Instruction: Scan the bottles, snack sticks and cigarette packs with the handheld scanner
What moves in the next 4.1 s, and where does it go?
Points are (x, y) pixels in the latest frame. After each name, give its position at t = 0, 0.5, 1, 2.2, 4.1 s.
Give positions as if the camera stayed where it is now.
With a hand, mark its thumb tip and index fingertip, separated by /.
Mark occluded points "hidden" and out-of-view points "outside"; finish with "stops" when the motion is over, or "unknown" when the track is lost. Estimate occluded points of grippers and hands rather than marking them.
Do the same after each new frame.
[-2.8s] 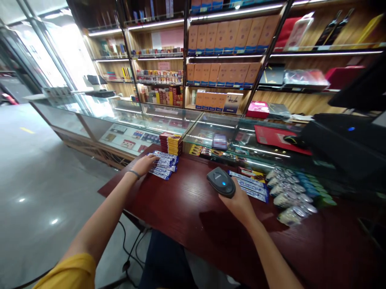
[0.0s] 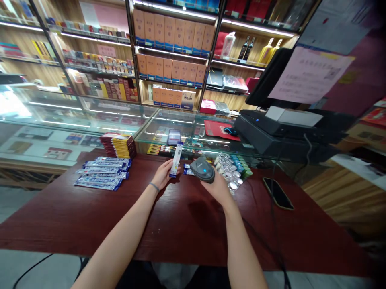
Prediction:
black handheld barcode scanner: (203, 169) (201, 169) (184, 173) (175, 179) (226, 164)
blue and white snack stick: (177, 159) (174, 158) (121, 151) (96, 187) (97, 187)
blue and white snack stick: (189, 173) (189, 173) (189, 173) (189, 173) (205, 182)
left hand: (176, 162)/(176, 160) (174, 160)/(174, 158) (127, 158)/(126, 149) (94, 188)/(102, 180) (197, 180)/(198, 182)
right hand: (201, 179)/(203, 166) (199, 180)/(200, 168) (182, 184)/(183, 173) (174, 190)/(176, 178) (217, 170)/(221, 164)

